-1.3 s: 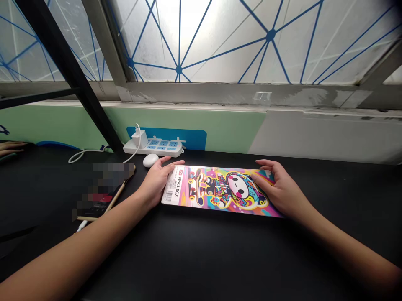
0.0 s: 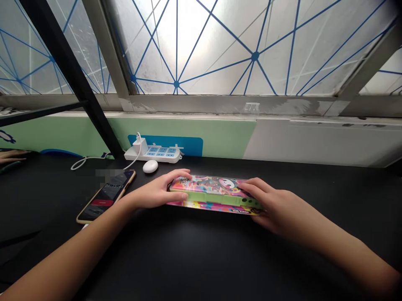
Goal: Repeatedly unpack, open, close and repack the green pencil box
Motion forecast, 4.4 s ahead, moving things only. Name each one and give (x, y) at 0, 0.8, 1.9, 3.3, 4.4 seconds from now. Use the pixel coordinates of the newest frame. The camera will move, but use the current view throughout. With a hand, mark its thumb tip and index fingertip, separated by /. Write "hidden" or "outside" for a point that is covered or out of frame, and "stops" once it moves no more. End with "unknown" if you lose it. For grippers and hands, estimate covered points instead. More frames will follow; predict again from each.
green pencil box with cartoon lid: (214, 191) (217, 189) (216, 183) hidden hidden
colorful cardboard backing card: (217, 205) (221, 192) (220, 177) (224, 189) (230, 190)
clear plastic blister tray: (217, 192) (221, 190) (221, 183) hidden hidden
left hand: (187, 197)/(193, 179) (184, 200)/(204, 178) (189, 185)/(190, 171) (177, 183)/(181, 171) (180, 188)/(183, 170)
right hand: (255, 208)/(236, 187) (247, 190)/(247, 169) (250, 191)/(247, 183) (230, 215)/(222, 192) (190, 220)/(182, 190)

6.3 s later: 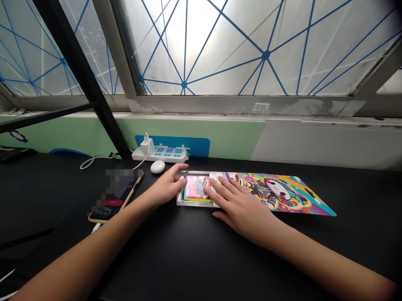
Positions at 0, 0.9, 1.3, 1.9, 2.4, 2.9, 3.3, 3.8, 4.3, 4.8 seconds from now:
green pencil box with cartoon lid: (217, 189) (217, 189) (217, 189) (218, 179) (218, 178) (221, 183) (219, 181) (217, 179) (216, 180) (229, 188)
colorful cardboard backing card: (269, 192) (306, 200) (321, 193) (231, 223) stops
clear plastic blister tray: (220, 191) (220, 191) (220, 191) (224, 182) (226, 182) (229, 187) (228, 184) stops
left hand: (190, 180)/(189, 167) (177, 171)/(183, 167) (177, 172)/(183, 166) (185, 173)/(186, 166) (183, 172)/(186, 166) (181, 173)/(186, 166) (181, 174)/(186, 167) (189, 175)/(190, 166) (191, 175)/(186, 156) (187, 186)/(188, 174)
right hand: (216, 209)/(205, 190) (265, 198)/(241, 185) (294, 184)/(265, 166) (181, 235)/(177, 212) (186, 230)/(180, 217) (186, 238)/(184, 221) (206, 194)/(210, 198) (231, 185)/(233, 173) (233, 188)/(239, 172) (260, 193)/(261, 181)

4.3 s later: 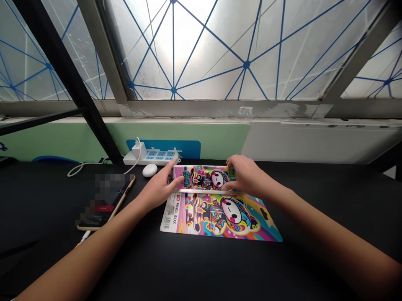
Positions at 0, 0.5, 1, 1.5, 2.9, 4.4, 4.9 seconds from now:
green pencil box with cartoon lid: (205, 179) (212, 182) (215, 223) (204, 215) (218, 222) (211, 209) (220, 211)
left hand: (182, 176)/(177, 158) (177, 187)/(178, 175) (181, 238)/(185, 200) (184, 232)/(182, 183) (173, 195)/(180, 211) (193, 222)/(189, 195) (182, 223)/(185, 190)
right hand: (222, 186)/(228, 172) (244, 188)/(243, 177) (243, 232)/(241, 223) (218, 230)/(219, 203) (233, 214)/(235, 200) (214, 190)/(216, 195) (244, 261)/(248, 259)

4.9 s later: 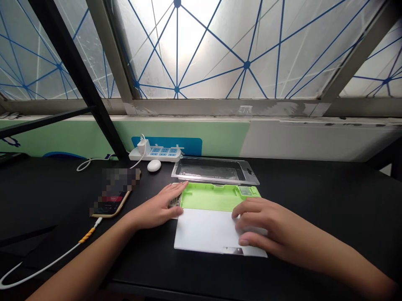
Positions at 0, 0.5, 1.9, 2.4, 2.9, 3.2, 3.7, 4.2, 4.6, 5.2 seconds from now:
green pencil box with cartoon lid: (220, 199) (223, 200) (211, 169) (211, 173) (209, 172) (206, 171) (205, 172) (200, 178) (199, 180) (201, 185)
colorful cardboard backing card: (217, 201) (217, 201) (217, 201) (217, 201) (218, 204) (222, 214) (225, 227) (271, 188) (267, 186) (278, 191)
clear plastic blister tray: (214, 171) (214, 171) (214, 171) (214, 171) (215, 172) (211, 171) (211, 172) (207, 178) (204, 180) (206, 186)
left hand: (186, 209)/(188, 183) (183, 195)/(188, 182) (190, 168)/(183, 153) (193, 182)/(190, 161) (184, 177)/(190, 167) (194, 183)/(189, 166) (185, 179)/(193, 168) (196, 196)/(196, 172) (202, 194)/(202, 172) (198, 194)/(202, 176)
right hand: (240, 241)/(244, 241) (265, 234)/(259, 184) (237, 171)/(237, 162) (236, 182)/(233, 175) (223, 223)/(212, 203) (222, 208)/(218, 199) (224, 204)/(232, 204) (260, 170)/(268, 179) (247, 170)/(249, 176) (255, 173)/(268, 182)

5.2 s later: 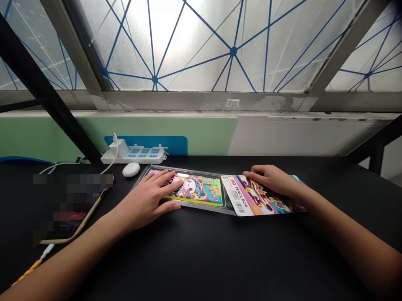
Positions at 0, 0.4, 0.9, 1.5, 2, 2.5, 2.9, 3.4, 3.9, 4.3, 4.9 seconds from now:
green pencil box with cartoon lid: (186, 189) (186, 187) (177, 195) (178, 196) (199, 200) (196, 201) hidden hidden hidden hidden (202, 180)
colorful cardboard backing card: (267, 195) (268, 192) (260, 201) (253, 205) (271, 204) (249, 204) (208, 202) (206, 203) (208, 207) (209, 202) (203, 193)
clear plastic blister tray: (190, 191) (190, 189) (181, 198) (181, 198) (202, 202) (200, 202) hidden hidden hidden hidden (204, 182)
left hand: (178, 203)/(184, 181) (177, 205)/(183, 182) (187, 222)/(199, 199) (191, 217)/(200, 190) (149, 168)/(165, 162) (134, 166)/(159, 160) (135, 167)/(158, 162) (158, 185)/(159, 163) (161, 176)/(161, 167) (162, 173)/(161, 175) (143, 166)/(156, 173)
right hand: (242, 174)/(256, 183) (244, 169)/(256, 179) (235, 173)/(249, 185) (224, 178)/(236, 190) (244, 190)/(247, 187) (220, 192)/(220, 179) (171, 192)/(176, 177) (197, 190)/(199, 173) (225, 193)/(227, 194) (228, 190)/(232, 187) (238, 190)/(250, 190)

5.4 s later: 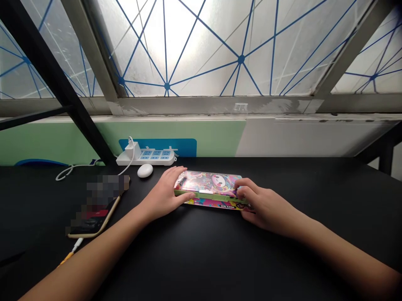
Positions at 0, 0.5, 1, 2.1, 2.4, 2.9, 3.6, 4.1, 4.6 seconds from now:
colorful cardboard backing card: (215, 201) (217, 199) (220, 185) (216, 171) (212, 176) (214, 182) stops
left hand: (193, 193)/(189, 169) (192, 198)/(189, 172) (193, 198)/(195, 170) (182, 178)/(174, 164) (182, 184)/(182, 184) (186, 186)/(187, 183) (168, 174)/(167, 170) (175, 174)/(165, 183) (176, 174)/(162, 182)
right hand: (248, 207)/(239, 200) (243, 199)/(238, 177) (244, 193)/(242, 164) (247, 185)/(256, 157) (242, 190)/(239, 180) (240, 200)/(233, 188) (250, 179)/(249, 175) (249, 174)/(247, 173) (250, 174)/(249, 174)

